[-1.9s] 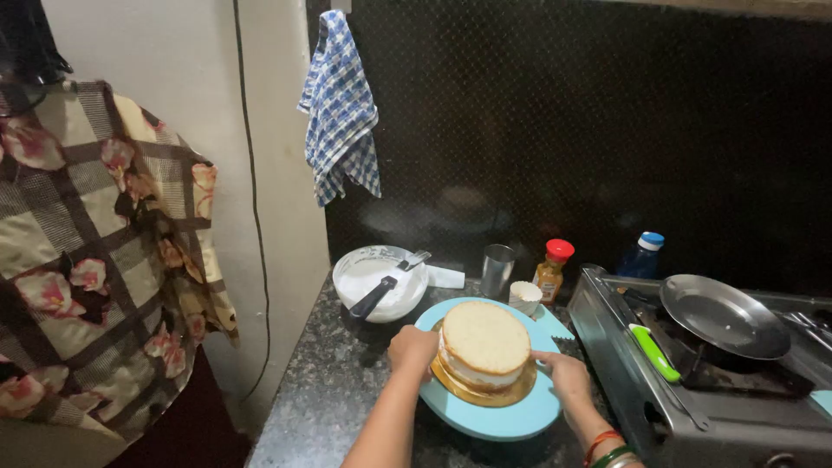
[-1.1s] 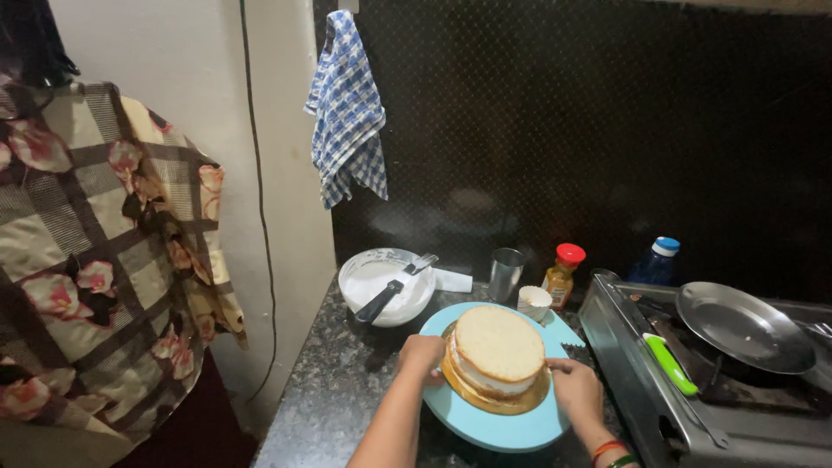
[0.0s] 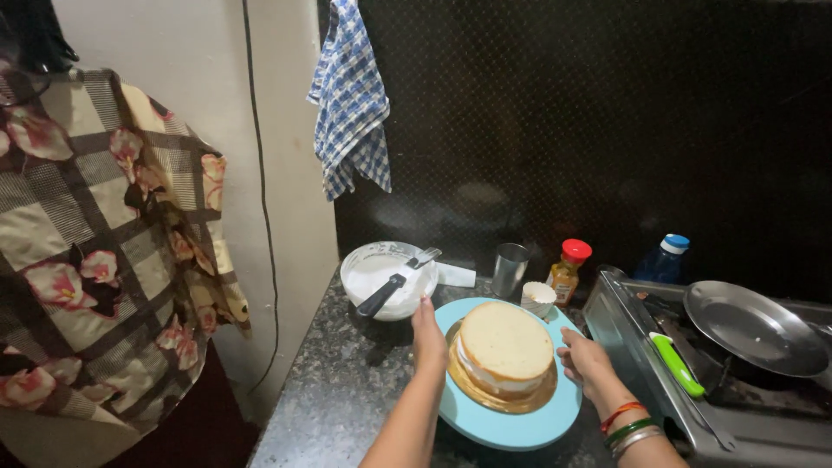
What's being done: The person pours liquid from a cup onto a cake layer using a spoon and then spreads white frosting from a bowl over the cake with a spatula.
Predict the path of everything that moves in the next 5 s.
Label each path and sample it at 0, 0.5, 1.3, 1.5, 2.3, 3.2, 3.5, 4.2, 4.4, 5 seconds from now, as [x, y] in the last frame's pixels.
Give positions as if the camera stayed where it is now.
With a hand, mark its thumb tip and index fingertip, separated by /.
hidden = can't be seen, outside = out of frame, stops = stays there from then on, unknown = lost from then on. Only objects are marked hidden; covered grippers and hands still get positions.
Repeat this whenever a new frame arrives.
steel cup: [510, 269] [510, 269] [510, 269] [510, 269] [510, 269] [504, 264] [497, 249] [488, 296] [478, 299] [455, 296]
steel spoon: hidden hidden hidden hidden hidden hidden [519, 244] [511, 292] [506, 303] [495, 279]
left hand: [424, 300]/[425, 299] [408, 300]/[410, 296] [413, 299]/[415, 303] [422, 294]/[426, 297] [501, 228]/[495, 225] [484, 243]/[480, 234] [499, 277]/[482, 230] [481, 330]/[475, 268] [475, 331]/[468, 271] [459, 332]/[439, 272]
right hand: [564, 329]/[561, 341] [568, 327]/[563, 350] [556, 319]/[552, 335] [547, 315]/[550, 329] [520, 256]/[534, 240] [511, 271]/[515, 275] [506, 265]/[513, 265] [523, 281]/[511, 289] [522, 288]/[510, 299] [535, 256]/[522, 266]

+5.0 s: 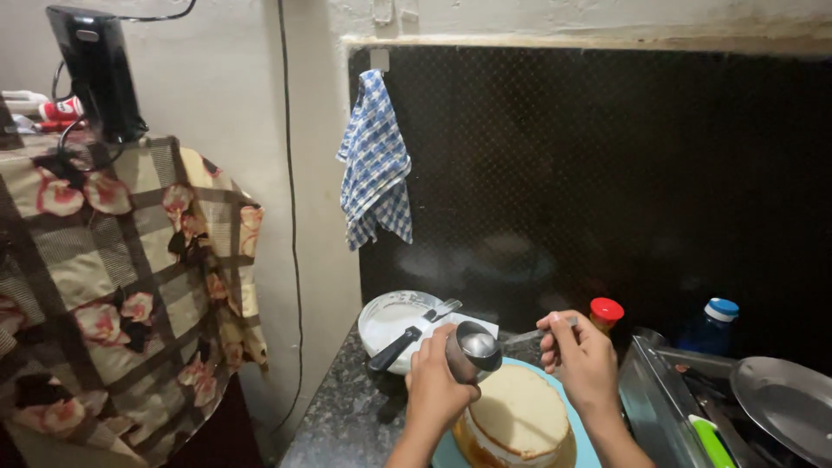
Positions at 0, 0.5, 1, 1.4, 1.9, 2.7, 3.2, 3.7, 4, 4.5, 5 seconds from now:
steel cup: [472, 354] [453, 355] [447, 369] [441, 379] [442, 383] [456, 371] [462, 374] [445, 380] [449, 386] [453, 391] [464, 373]
steel spoon: [512, 339] [529, 343] [554, 398] [544, 391] [536, 382] [522, 348] [502, 369] [554, 388] [547, 385] [532, 372] [497, 361]
left hand: [473, 394]/[454, 328] [463, 392]/[437, 333] [461, 401]/[433, 345] [458, 410]/[435, 375] [456, 414]/[436, 374] [463, 408]/[443, 346] [464, 415]/[451, 346] [454, 416]/[436, 356] [457, 421]/[440, 362] [459, 432]/[442, 369] [467, 410]/[453, 346]
right hand: [555, 317]/[541, 328] [583, 324]/[568, 333] [601, 379]/[589, 389] [585, 375]/[575, 384] [571, 365]/[562, 373] [577, 331]/[562, 341] [539, 344]/[528, 357] [601, 365]/[590, 377] [588, 365]/[578, 376] [561, 354]/[559, 363] [528, 335]/[520, 346]

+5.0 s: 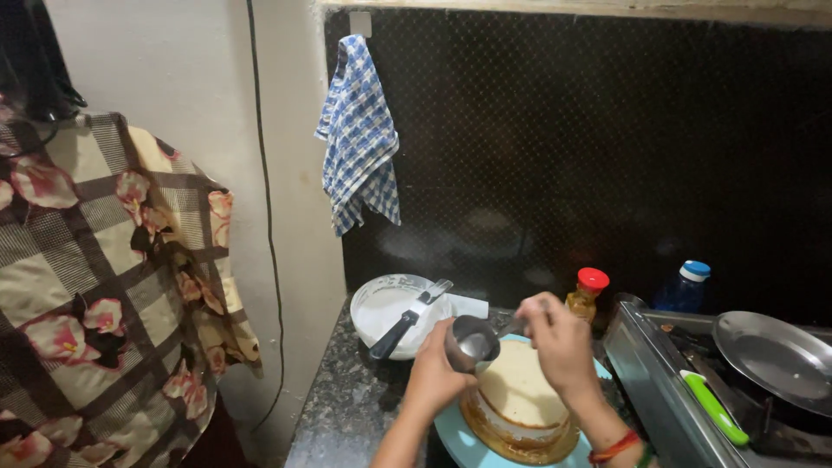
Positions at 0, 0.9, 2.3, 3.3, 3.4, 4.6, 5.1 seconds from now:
steel cup: [469, 344] [455, 354] [464, 344] [456, 350] [457, 350] [486, 339] [452, 346]
steel spoon: [502, 330] [554, 356] [512, 318] [552, 354] [551, 353] [511, 331] [553, 350]
left hand: [474, 380]/[455, 319] [465, 386]/[440, 332] [475, 378]/[449, 324] [466, 381]/[441, 327] [467, 382]/[443, 327] [491, 375]/[470, 314] [462, 376]/[436, 324]
right hand: [531, 302]/[523, 314] [597, 327]/[588, 339] [562, 292]/[550, 301] [593, 320]/[585, 335] [591, 319]/[582, 334] [514, 309]/[509, 324] [597, 318]/[589, 332]

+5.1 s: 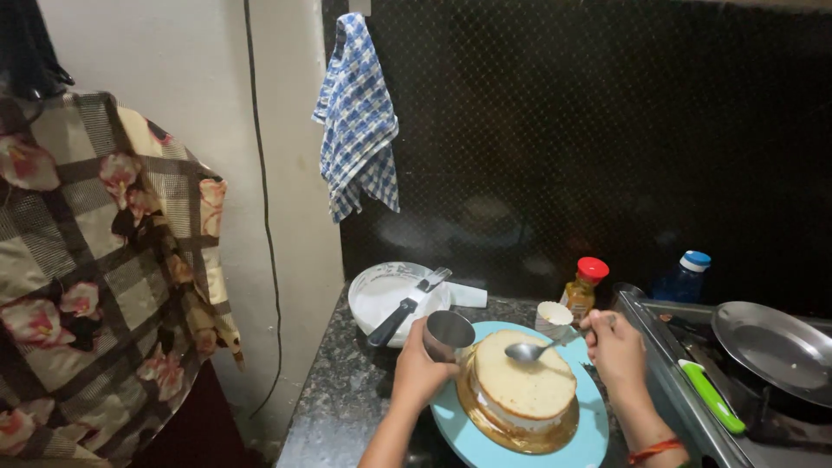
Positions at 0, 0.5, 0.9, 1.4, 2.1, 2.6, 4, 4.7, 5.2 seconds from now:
steel cup: [447, 339] [451, 343] [452, 347] [462, 357] [454, 342] [458, 346] [465, 331] [460, 344] [459, 350]
steel spoon: [549, 344] [536, 341] [520, 337] [517, 322] [547, 333] [538, 341] [530, 320] [547, 340] [528, 336]
left hand: [457, 369]/[432, 317] [457, 374]/[437, 322] [461, 380]/[438, 328] [467, 392]/[452, 336] [462, 372]/[437, 318] [467, 381]/[445, 331] [474, 363]/[449, 309] [467, 380]/[441, 322] [469, 386]/[445, 334]
right hand: [594, 313]/[585, 326] [576, 316]/[566, 327] [552, 309]/[544, 319] [568, 290]/[555, 301] [593, 305]/[581, 318] [578, 313]/[569, 326] [584, 293]/[573, 303] [588, 317]/[580, 330] [561, 311]/[555, 323]

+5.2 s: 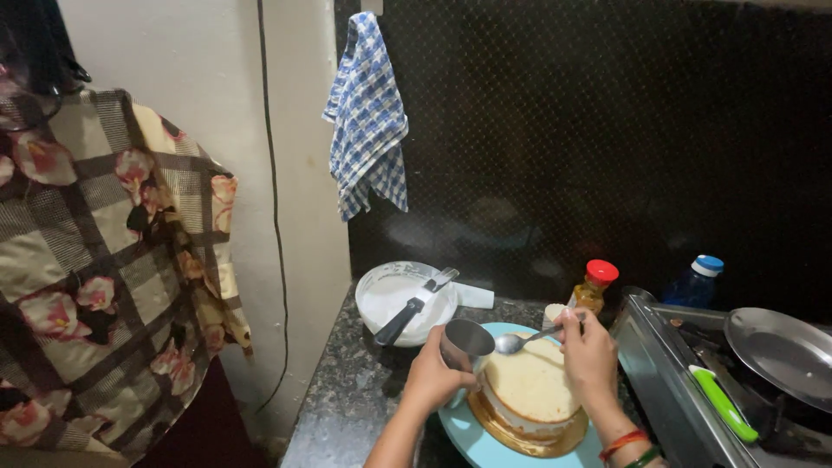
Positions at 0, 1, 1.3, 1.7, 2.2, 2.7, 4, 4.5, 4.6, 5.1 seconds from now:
steel cup: [464, 350] [478, 336] [459, 339] [466, 347] [454, 342] [467, 355] [467, 349] [464, 346] [465, 347] [504, 331]
steel spoon: [533, 337] [522, 329] [563, 341] [554, 340] [530, 339] [533, 316] [553, 339] [541, 330] [556, 328] [525, 325]
left hand: [473, 386]/[450, 333] [484, 374]/[462, 314] [470, 368]/[441, 318] [474, 384]/[453, 332] [464, 373]/[440, 323] [475, 392]/[450, 340] [474, 382]/[450, 330] [474, 379]/[449, 327] [474, 378]/[448, 326] [505, 371]/[490, 304]
right hand: [567, 312]/[561, 324] [574, 301]/[566, 311] [614, 316]/[603, 327] [598, 319]/[588, 330] [563, 315]/[556, 325] [589, 292]/[574, 304] [595, 317]/[586, 329] [573, 308]/[567, 319] [584, 305]/[582, 314] [529, 305]/[525, 321]

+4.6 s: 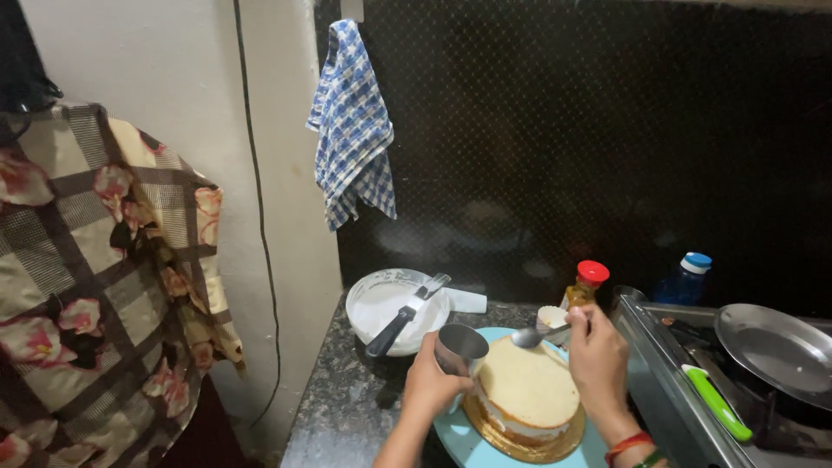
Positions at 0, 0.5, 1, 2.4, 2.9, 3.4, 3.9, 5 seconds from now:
steel cup: [459, 354] [496, 337] [462, 346] [462, 355] [482, 340] [459, 345] [458, 351] [494, 336]
steel spoon: [549, 331] [517, 330] [554, 337] [542, 321] [517, 335] [563, 350] [541, 339] [519, 335]
left hand: [469, 385]/[441, 333] [499, 378]/[481, 310] [472, 379]/[440, 323] [467, 391]/[440, 332] [487, 378]/[467, 317] [469, 375]/[439, 323] [468, 382]/[441, 329] [498, 374]/[476, 311]
right hand: [575, 308]/[574, 317] [521, 310]/[517, 326] [607, 311]/[594, 323] [591, 300]/[579, 311] [556, 309]/[545, 319] [608, 328]/[599, 339] [579, 315]/[571, 326] [539, 311]/[529, 325]

